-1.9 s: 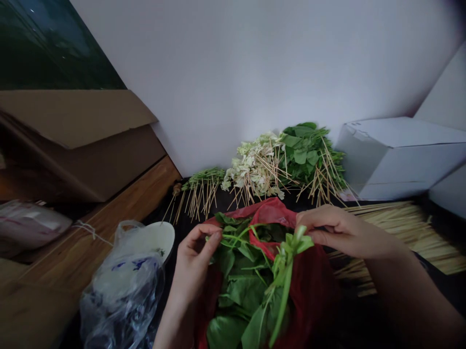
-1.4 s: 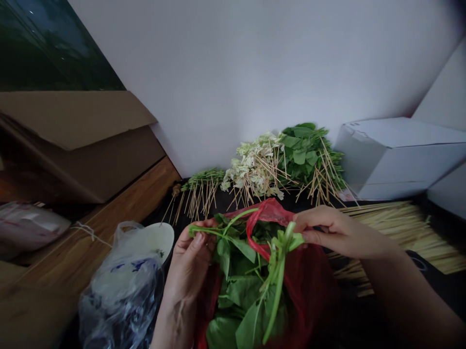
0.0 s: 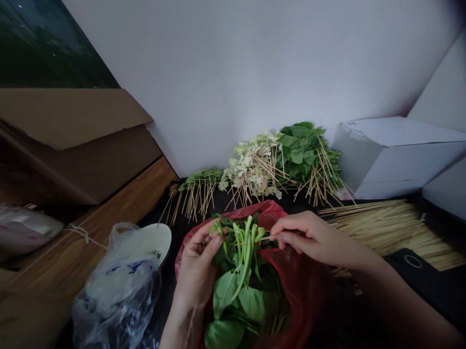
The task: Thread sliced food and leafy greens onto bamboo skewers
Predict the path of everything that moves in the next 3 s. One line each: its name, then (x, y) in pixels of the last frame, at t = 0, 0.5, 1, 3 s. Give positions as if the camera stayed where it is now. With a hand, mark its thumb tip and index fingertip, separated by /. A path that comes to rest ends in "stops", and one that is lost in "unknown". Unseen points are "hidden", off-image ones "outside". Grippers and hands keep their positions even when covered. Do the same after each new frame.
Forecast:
left hand: (223, 235)/(217, 222) (227, 235)/(222, 227) (231, 239)/(226, 231) (229, 239)/(224, 240)
right hand: (279, 236)/(274, 246) (275, 233)/(271, 242) (273, 233)/(270, 242) (270, 239)/(258, 248)

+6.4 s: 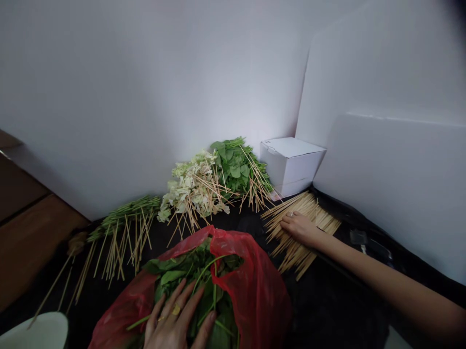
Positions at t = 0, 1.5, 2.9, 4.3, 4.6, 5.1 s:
curved leafy green stem: hidden (193, 297) (194, 269) (188, 273) (190, 273) (191, 271)
left hand: (198, 317)/(204, 290) (164, 317)/(179, 304) (190, 274)/(195, 267) (192, 280)/(187, 277) (193, 279)/(188, 278) (197, 274)/(194, 269)
right hand: (281, 232)/(282, 227) (234, 299)/(230, 309) (230, 270)/(212, 260) (230, 273)/(213, 265) (230, 272)/(214, 265) (233, 279)/(219, 264)

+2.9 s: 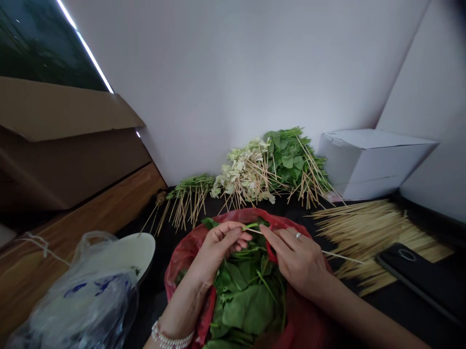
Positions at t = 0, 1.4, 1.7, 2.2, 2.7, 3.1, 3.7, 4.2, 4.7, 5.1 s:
thin bamboo skewer: (302, 246) (302, 249) (304, 250) (299, 251) (288, 246) (289, 246) (287, 244) (274, 236) stops
curved leafy green stem: (244, 230) (239, 231) (241, 232) (240, 232) (237, 230) (237, 230) (236, 226) (230, 230) stops
black smartphone: (430, 281) (430, 281) (430, 281) (430, 281) (430, 281) (430, 281) (449, 290) (464, 275) outside outside
right hand: (279, 240)/(262, 227) (279, 243)/(263, 231) (279, 243)/(263, 231) (283, 248)/(270, 230) (460, 311)/outside (447, 307)/(446, 275) (443, 303)/(446, 272) (455, 298)/(463, 253) (421, 301)/(445, 250) (450, 334)/(446, 252)

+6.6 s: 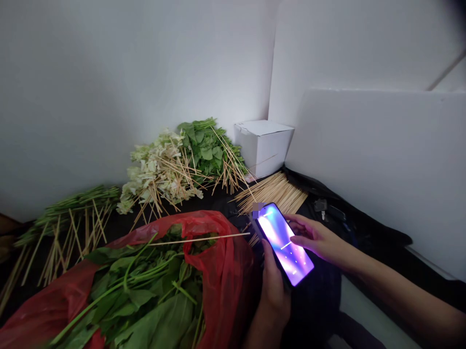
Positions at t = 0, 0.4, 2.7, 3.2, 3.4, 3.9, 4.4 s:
thin bamboo skewer: (198, 239) (198, 239) (198, 239) (198, 239) (197, 242) (214, 212) (209, 236)
curved leafy green stem: (135, 258) (135, 258) (135, 258) (135, 258) (135, 258) (130, 247) (126, 277)
black smartphone: (284, 244) (282, 243) (290, 212) stops
right hand: (288, 239)/(278, 218) (287, 240)/(279, 216) (290, 202)/(296, 178) (208, 230)/(204, 233) (197, 246)/(199, 246) (224, 214)/(217, 218) (177, 252)/(173, 262)

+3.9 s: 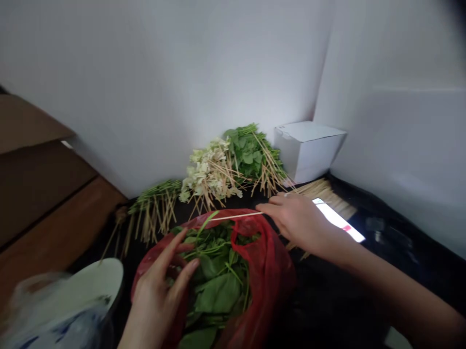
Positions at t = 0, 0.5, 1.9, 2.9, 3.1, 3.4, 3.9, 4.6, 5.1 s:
thin bamboo skewer: (258, 213) (256, 232) (249, 234) (254, 198) (253, 202) (254, 199) (255, 198) (245, 219) (245, 222)
curved leafy green stem: (202, 229) (199, 248) (187, 244) (235, 217) (224, 223) (232, 220) (232, 220) (218, 236) (215, 243)
long leafy green stem: hidden hidden hidden hidden (194, 258) (183, 244) (151, 260) (196, 255) (192, 257)
left hand: (195, 262)/(191, 235) (206, 253)/(205, 238) (184, 245)/(183, 242) (177, 265)/(181, 259) (172, 273)/(178, 272) (171, 253)/(174, 253) (130, 242)/(129, 238) (186, 239)/(186, 235) (183, 238)/(186, 234)
right hand: (268, 216)/(262, 219) (234, 239)/(230, 246) (225, 236)/(211, 242) (236, 203)/(230, 208) (232, 210)/(224, 214) (235, 207)/(228, 211) (236, 205)/(229, 210) (227, 224)/(218, 229) (225, 228)/(212, 233)

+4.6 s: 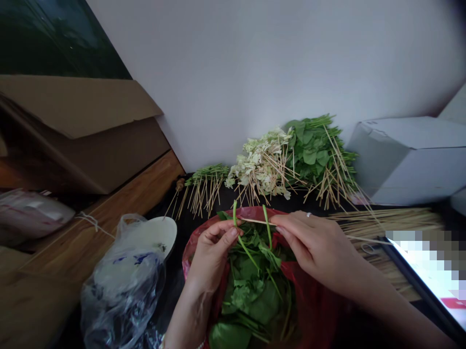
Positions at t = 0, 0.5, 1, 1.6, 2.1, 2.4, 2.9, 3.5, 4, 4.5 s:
thin bamboo skewer: (309, 232) (308, 235) (309, 237) (331, 205) (327, 206) (325, 207) (317, 231) (313, 238) (303, 230) (305, 232)
curved leafy green stem: (270, 238) (264, 242) (263, 244) (295, 227) (291, 226) (290, 226) (276, 232) (269, 242) (269, 240) (263, 244)
long leafy green stem: (245, 249) (242, 250) (241, 250) (287, 222) (283, 218) (282, 218) (268, 226) (261, 239) (260, 233) (255, 237)
thin leafy green stem: hidden hidden hidden hidden hidden hidden (254, 230) (246, 232) (240, 240) (234, 240)
left hand: (239, 229)/(237, 223) (237, 228)/(237, 223) (240, 231)/(237, 226) (238, 234)/(242, 232) (240, 244)/(246, 240) (236, 235)/(242, 232) (245, 234)/(243, 234) (253, 238)/(260, 238) (240, 229)/(239, 226) (238, 228)/(236, 221)
right hand: (286, 230)/(272, 231) (282, 233)/(265, 233) (284, 236)/(266, 235) (307, 210)/(294, 211) (306, 211)/(293, 216) (303, 212)/(292, 216) (290, 220)/(278, 223) (277, 233)/(270, 240) (277, 224)/(265, 225) (276, 228)/(262, 227)

